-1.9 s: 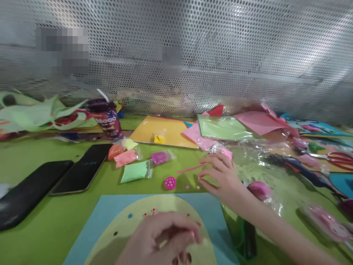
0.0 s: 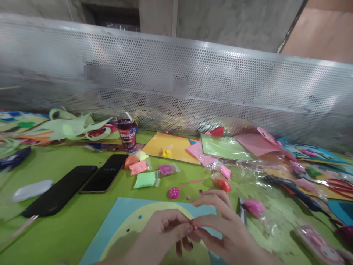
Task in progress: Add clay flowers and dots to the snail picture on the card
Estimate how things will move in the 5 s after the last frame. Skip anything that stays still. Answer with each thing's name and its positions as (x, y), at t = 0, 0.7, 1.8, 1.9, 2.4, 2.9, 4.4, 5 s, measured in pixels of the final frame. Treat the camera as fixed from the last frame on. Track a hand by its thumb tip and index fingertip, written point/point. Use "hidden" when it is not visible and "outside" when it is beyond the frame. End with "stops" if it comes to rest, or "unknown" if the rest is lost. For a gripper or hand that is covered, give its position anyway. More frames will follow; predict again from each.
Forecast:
tiny pink clay ball: hidden hidden hidden hidden hidden (198, 234) (204, 214) (205, 186)
right hand: (199, 221)/(194, 227) (202, 219)/(196, 226) (198, 223)/(194, 224) (195, 226)/(194, 225) (196, 229)/(193, 225) (197, 229)/(198, 232) (204, 214)/(203, 216) (205, 184)/(204, 185)

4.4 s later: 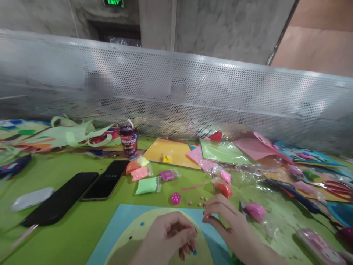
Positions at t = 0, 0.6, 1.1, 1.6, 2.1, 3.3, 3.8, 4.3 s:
tiny pink clay ball: (206, 217) (206, 190) hidden hidden hidden hidden hidden hidden
left hand: (197, 230)/(191, 236) (197, 228)/(192, 236) (198, 233)/(195, 241) (199, 234)/(196, 240) (197, 233)/(195, 239) (169, 184)/(170, 185) (171, 190)/(172, 190) (193, 212)/(186, 222)
right hand: (206, 216)/(205, 218) (206, 188)/(205, 189) (200, 193)/(197, 194) (200, 194)/(193, 195) (202, 196)/(193, 194) (197, 198)/(192, 197) (193, 201)/(191, 203) (193, 215)/(187, 216)

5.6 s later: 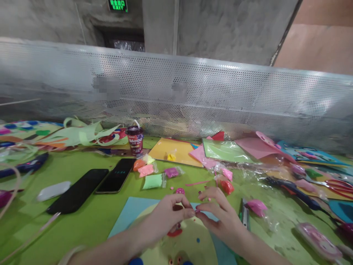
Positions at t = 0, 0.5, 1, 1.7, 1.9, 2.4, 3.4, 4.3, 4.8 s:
small pink clay lump: (195, 211) (195, 210) (181, 189) (172, 188) stops
left hand: (195, 210)/(188, 212) (195, 208)/(190, 214) (184, 188)/(179, 189) (173, 184)/(171, 185) (172, 189)/(168, 190) (168, 190)/(167, 191) (167, 190)/(168, 191) (164, 190)/(171, 189) (166, 187)/(171, 187)
right hand: (200, 209)/(197, 210) (200, 209)/(196, 211) (206, 201)/(201, 202) (208, 190)/(206, 191) (207, 191)/(207, 193) (208, 183)/(209, 184) (207, 183)/(207, 184) (214, 178)/(207, 178) (202, 191)/(201, 193)

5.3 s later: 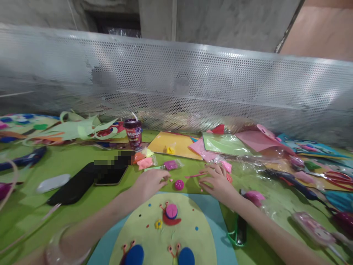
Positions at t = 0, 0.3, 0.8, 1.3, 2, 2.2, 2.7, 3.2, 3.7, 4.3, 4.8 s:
pink clay flower: hidden hidden (193, 201) (195, 206) (190, 189) (190, 190) (195, 196) (195, 198) (196, 200) stops
left hand: (166, 182)/(171, 179) (170, 176)/(172, 176) (195, 200)/(194, 208) (195, 201)/(194, 209) (188, 188)/(189, 189) (188, 191)/(188, 190) (194, 198)/(196, 199) (196, 199)/(198, 203) (196, 199)/(198, 204) (198, 201)/(198, 208) (197, 199)/(197, 209)
right hand: (200, 183)/(200, 185) (200, 183)/(200, 184) (194, 202)/(193, 203) (199, 198)/(197, 195) (203, 184)/(202, 186) (204, 182)/(202, 185) (200, 194)/(195, 195) (200, 196)/(193, 199) (199, 198)/(193, 200) (199, 202)/(192, 200) (198, 202)/(192, 202)

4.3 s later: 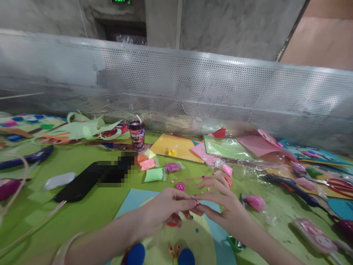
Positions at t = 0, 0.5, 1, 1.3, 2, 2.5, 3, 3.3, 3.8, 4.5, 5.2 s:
left hand: (199, 202)/(198, 209) (198, 199)/(198, 210) (198, 200)/(198, 214) (198, 204)/(198, 215) (197, 200)/(198, 211) (197, 203)/(197, 210) (195, 198)/(194, 206) (194, 196)/(194, 205) (195, 197)/(195, 205) (198, 202)/(198, 210) (197, 202)/(196, 209)
right hand: (200, 203)/(194, 201) (199, 203)/(193, 203) (200, 204)/(195, 207) (200, 205)/(194, 207) (200, 203)/(195, 205) (210, 185)/(205, 185) (210, 188)/(206, 188) (210, 186)/(208, 187) (202, 201)/(197, 204) (201, 202)/(197, 205) (200, 203)/(196, 206)

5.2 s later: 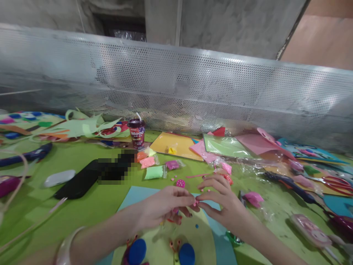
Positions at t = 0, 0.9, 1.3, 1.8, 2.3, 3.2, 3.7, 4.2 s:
pink clay flower: (196, 203) (196, 205) (195, 205) (194, 202) (193, 200) stops
left hand: (197, 199)/(196, 205) (197, 202)/(198, 207) (197, 203)/(198, 208) (196, 199)/(195, 205) (196, 196)/(194, 202) (194, 193)/(192, 195) stops
right hand: (200, 200)/(196, 202) (200, 201)/(195, 203) (201, 201)/(195, 204) (212, 179)/(208, 179) (206, 178)/(204, 179) (199, 197)/(195, 198) (198, 196)/(195, 196) (196, 197)/(193, 194)

